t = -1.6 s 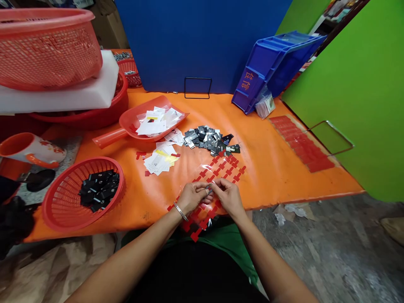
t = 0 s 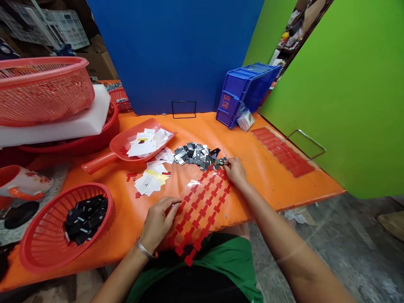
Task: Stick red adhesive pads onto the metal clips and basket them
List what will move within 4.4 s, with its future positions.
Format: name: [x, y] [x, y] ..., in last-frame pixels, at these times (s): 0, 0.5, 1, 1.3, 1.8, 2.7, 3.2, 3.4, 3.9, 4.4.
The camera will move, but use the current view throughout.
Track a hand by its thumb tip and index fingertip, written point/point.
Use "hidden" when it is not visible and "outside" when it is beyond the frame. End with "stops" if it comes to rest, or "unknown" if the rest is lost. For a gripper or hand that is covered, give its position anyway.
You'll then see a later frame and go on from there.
black metal clip: hidden hidden [180, 204] [165, 193] [191, 177] [216, 167] [214, 172] [207, 189] [204, 198] [202, 198]
red adhesive pad: hidden hidden hidden hidden hidden hidden hidden [216, 195] [208, 198] [206, 198]
left hand: [178, 204]/[182, 203] [187, 196]/[191, 195] [184, 199]/[186, 201] [165, 195]/[168, 193] [190, 178]/[191, 182] [218, 166]/[216, 168] [216, 170]/[216, 172] [210, 195]/[210, 189] [205, 207]/[208, 198] [206, 207]/[207, 199]
right hand: [225, 165]/[224, 164] [211, 174]/[207, 176] [193, 197]/[187, 197] [213, 183]/[211, 182] [225, 173]/[223, 173] [224, 174]/[221, 174] [225, 181]/[229, 181] [215, 193]/[220, 192] [207, 200]/[210, 198] [205, 199]/[209, 198]

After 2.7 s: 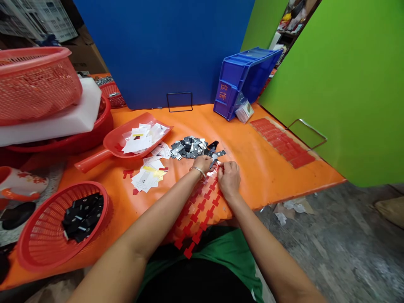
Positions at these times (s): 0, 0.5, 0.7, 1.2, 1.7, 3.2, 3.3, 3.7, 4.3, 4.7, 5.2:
black metal clip: [213, 161] [211, 166] [205, 184] [201, 192] [200, 193] [201, 194] [201, 194] [201, 194] [200, 194] [122, 180] hidden
red adhesive pad: hidden hidden [214, 189] [205, 192] [203, 192] [203, 191] [203, 191] [202, 191] [202, 191] [123, 176] hidden
left hand: [216, 160]/[214, 162] [213, 164]/[213, 166] [208, 189]/[208, 183] [203, 201]/[206, 193] [204, 201]/[205, 193] [205, 195]/[205, 194] [204, 196]/[205, 194] [203, 196]/[205, 194] [203, 194]/[204, 194] [120, 184]/[122, 177] [95, 218]/[99, 205]
right hand: [222, 167]/[220, 168] [223, 174]/[226, 174] [213, 188]/[218, 186] [205, 194]/[207, 193] [203, 194]/[207, 192] [207, 190]/[207, 192] [207, 190]/[207, 192] [206, 190]/[211, 185] [211, 181]/[208, 190] [210, 184]/[208, 192] [195, 186]/[184, 183]

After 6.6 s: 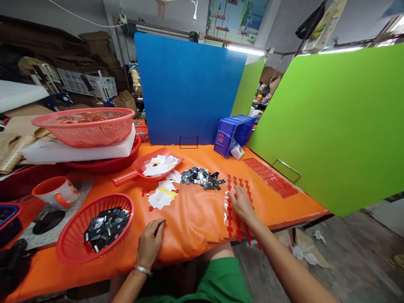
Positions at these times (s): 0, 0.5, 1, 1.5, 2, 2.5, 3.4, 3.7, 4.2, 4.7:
clear sheet of red adhesive pads: [241, 209] [230, 194] stops
pile of black and silver metal clips: [201, 178] [197, 176] [192, 177] stops
left hand: [163, 224]/[166, 220] [166, 223]/[169, 220] [167, 223]/[169, 219] [167, 224]/[169, 219] [169, 222]/[171, 220] [169, 223]/[171, 220] [187, 212]/[186, 212] [187, 213]/[184, 213] [186, 207]/[185, 211] [197, 211]/[195, 212]
right hand: [230, 193]/[231, 186] [203, 181]/[210, 174] [194, 181]/[203, 175] [200, 186]/[207, 179] [217, 207]/[222, 194] [197, 193]/[199, 182] [195, 204]/[193, 203] [191, 210]/[192, 210] [189, 214]/[191, 218] [229, 207]/[228, 209]

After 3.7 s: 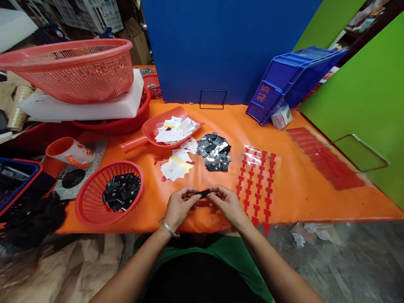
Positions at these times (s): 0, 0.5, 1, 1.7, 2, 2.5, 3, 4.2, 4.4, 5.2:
black metal clip: [204, 194] [198, 193] [207, 191] [239, 183] [237, 184] [237, 196] [233, 200] [233, 198] [235, 200] [234, 202]
red adhesive pad: hidden hidden hidden hidden hidden [248, 197] [238, 200] stops
left hand: [202, 195]/[198, 192] [201, 191]/[200, 193] [215, 194]/[212, 192] [240, 188]/[241, 185] [240, 189]/[237, 184] [240, 205]/[240, 196] [235, 208]/[236, 201] [237, 203]/[237, 200] stops
right hand: [208, 193]/[208, 191] [204, 199]/[207, 201] [256, 193]/[254, 194] [253, 191]/[249, 192] [257, 193]/[255, 195] [247, 199]/[251, 199] [237, 201]/[241, 200] [238, 202]/[238, 201] [242, 200]/[241, 200] [239, 197]/[242, 197]

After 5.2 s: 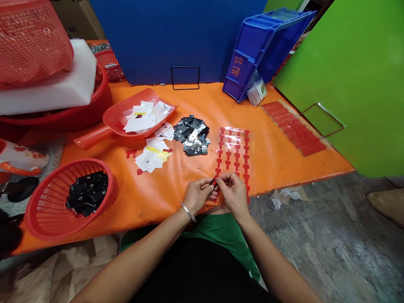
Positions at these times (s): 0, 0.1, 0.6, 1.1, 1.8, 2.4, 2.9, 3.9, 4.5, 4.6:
black metal clip: [214, 183] [213, 183] [202, 178] hidden hidden hidden hidden hidden hidden hidden
black metal clip: hidden hidden hidden hidden [184, 175] [185, 179] [202, 175] [216, 175] stops
red adhesive pad: [215, 181] [214, 181] [205, 174] hidden hidden hidden hidden hidden hidden hidden
red adhesive pad: hidden hidden hidden hidden hidden hidden hidden [240, 179] [218, 177] [218, 177]
left hand: [217, 185]/[219, 183] [218, 185]/[218, 183] [202, 178]/[204, 174] [66, 180]/[66, 174] [186, 178]/[188, 177] [186, 179]/[186, 180] [206, 177]/[203, 177] [218, 180]/[218, 178] [217, 184]/[219, 177] [217, 184]/[219, 177]
right hand: [217, 177]/[221, 176] [218, 177]/[226, 169] [218, 167]/[215, 172] [205, 151]/[207, 154] [202, 183]/[197, 176] [196, 184]/[187, 174] [233, 183]/[231, 184] [240, 179]/[241, 180] [219, 178]/[223, 177] [219, 177]/[222, 177]

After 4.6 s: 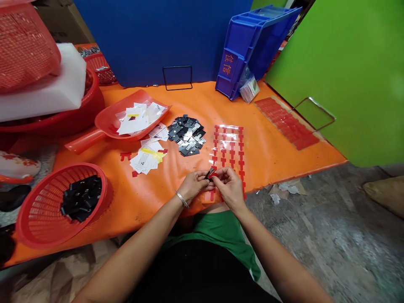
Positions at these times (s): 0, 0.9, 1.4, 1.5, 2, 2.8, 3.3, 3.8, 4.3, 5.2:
black metal clip: [210, 173] [210, 174] [210, 174] [210, 174] [210, 175] [210, 176] [144, 169] hidden hidden hidden
black metal clip: hidden hidden hidden hidden hidden hidden hidden hidden [191, 178] [215, 176]
red adhesive pad: [213, 175] [213, 173] [212, 172] [212, 172] [212, 173] [212, 175] [145, 166] hidden hidden hidden
left hand: [212, 182]/[213, 175] [213, 181]/[214, 175] [212, 178]/[214, 176] [213, 178]/[214, 176] [214, 178]/[215, 176] [217, 177]/[216, 178] [140, 173]/[147, 169] [80, 183]/[79, 173] [192, 181]/[192, 181] [216, 178]/[217, 177]
right hand: [214, 175]/[217, 175] [213, 175]/[216, 174] [216, 173]/[217, 174] [216, 172]/[217, 173] [215, 170]/[216, 173] [214, 169]/[215, 171] [204, 164]/[203, 167] [184, 149]/[189, 145] [201, 175]/[201, 173] [235, 181]/[232, 182]

